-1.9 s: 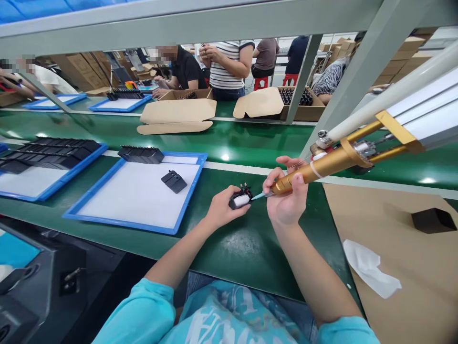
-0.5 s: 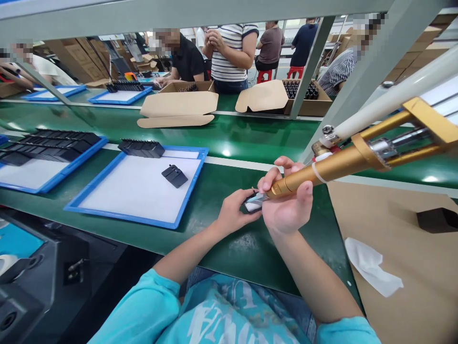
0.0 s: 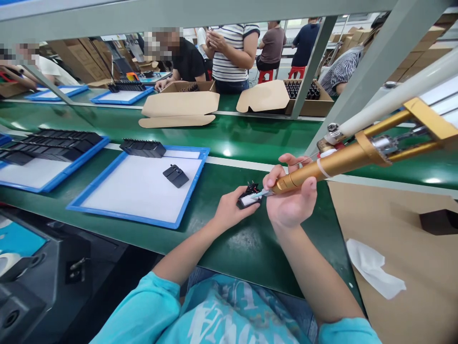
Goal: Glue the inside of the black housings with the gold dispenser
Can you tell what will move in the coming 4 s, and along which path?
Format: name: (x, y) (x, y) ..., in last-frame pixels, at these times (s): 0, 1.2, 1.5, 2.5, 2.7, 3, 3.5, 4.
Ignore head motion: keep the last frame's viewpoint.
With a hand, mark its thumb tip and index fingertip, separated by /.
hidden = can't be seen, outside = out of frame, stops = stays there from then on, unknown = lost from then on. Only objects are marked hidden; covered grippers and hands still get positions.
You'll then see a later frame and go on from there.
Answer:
gold glue dispenser: (356, 154) (350, 148) (351, 147) (352, 148) (351, 148) stops
black housing with white insert: (249, 198) (240, 191) (240, 191) (242, 192) (243, 192) (243, 192) (222, 188) (179, 176)
black housing: (176, 176) (176, 176) (176, 176) (176, 176) (176, 176) (176, 176) (176, 176) (185, 179)
left hand: (257, 205)/(252, 190) (239, 193)/(246, 184) (240, 194)/(247, 177) (246, 193)/(239, 185) (245, 190)/(244, 179) (246, 192)/(242, 189) (227, 189)/(222, 180) (190, 182)/(177, 159)
right hand: (314, 177)/(299, 162) (337, 170)/(307, 152) (336, 169)/(308, 152) (338, 168)/(308, 152) (339, 167)/(309, 152) (338, 168)/(310, 151) (339, 168)/(308, 153) (340, 170)/(307, 153)

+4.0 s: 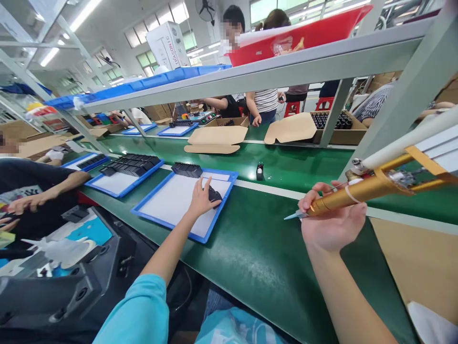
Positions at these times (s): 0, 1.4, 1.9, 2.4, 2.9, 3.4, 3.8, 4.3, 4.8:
gold glue dispenser: (376, 184) hidden hidden (359, 200) (389, 180) (383, 181) (377, 187) (375, 192) (376, 193)
black housing with white insert: (213, 195) (175, 175) stops
black housing: (217, 198) (180, 175) stops
black housing with white insert: (260, 172) (260, 172) (260, 172) (210, 151) (260, 224) (268, 233) (266, 228) stops
left hand: (221, 201)/(213, 180) (185, 177)/(174, 166) (181, 180)/(168, 165) (231, 166)/(224, 153) (258, 236)/(266, 212) (269, 245)/(273, 226) (270, 239)/(266, 227) (269, 233)/(264, 222) (271, 235)/(265, 223)

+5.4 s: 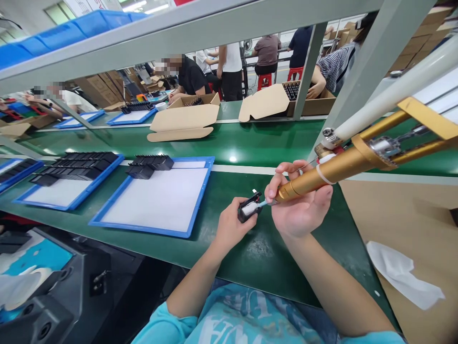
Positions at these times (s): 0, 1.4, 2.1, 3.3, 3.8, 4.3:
gold glue dispenser: (356, 158) (354, 156) (351, 156) (360, 143) (363, 141) (354, 143)
black housing with white insert: (249, 208) (242, 216) (248, 213) hidden (217, 196) (217, 196)
black housing with white insert: (284, 195) (284, 195) (284, 195) (284, 195) (284, 190) (252, 205)
left hand: (254, 215)/(250, 204) (247, 224)/(246, 209) (245, 217)/(257, 206) (223, 195)/(218, 179) (288, 197)/(288, 176) (260, 213)/(268, 192)
right hand: (330, 183)/(295, 166) (331, 184)/(304, 162) (327, 181)/(304, 160) (346, 160)/(326, 145) (352, 155)/(336, 144) (342, 158)/(324, 144)

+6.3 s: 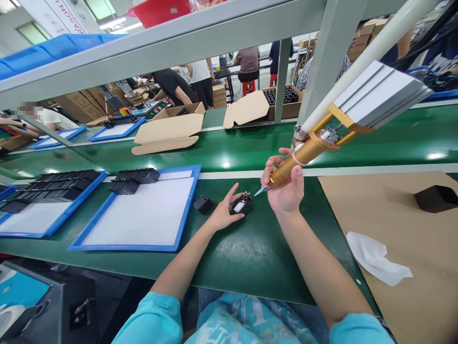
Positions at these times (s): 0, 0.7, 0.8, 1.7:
black housing with white insert: (241, 205) (246, 216) (247, 215) (226, 201)
left hand: (245, 215)/(236, 184) (253, 226)/(251, 211) (253, 224)/(249, 209) (240, 211)/(236, 200)
right hand: (297, 164)/(282, 152) (292, 167)/(276, 156) (294, 166)/(277, 156) (288, 175)/(274, 166)

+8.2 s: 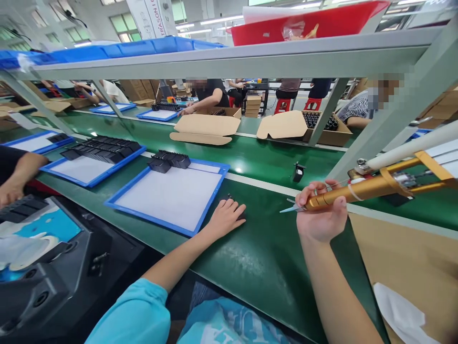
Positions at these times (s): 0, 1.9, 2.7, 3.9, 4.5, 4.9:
gold glue dispenser: (379, 184) hidden (362, 184) (351, 186) (379, 182) (379, 185)
black housing with white insert: (228, 201) (155, 160) hidden hidden hidden hidden
black housing with white insert: (237, 208) (167, 163) hidden hidden hidden hidden
black housing with white insert: (298, 173) (298, 173) (270, 154) hidden (263, 222) (264, 217)
left hand: (244, 219)/(245, 208) (176, 170)/(166, 155) (257, 167)/(248, 148) unknown

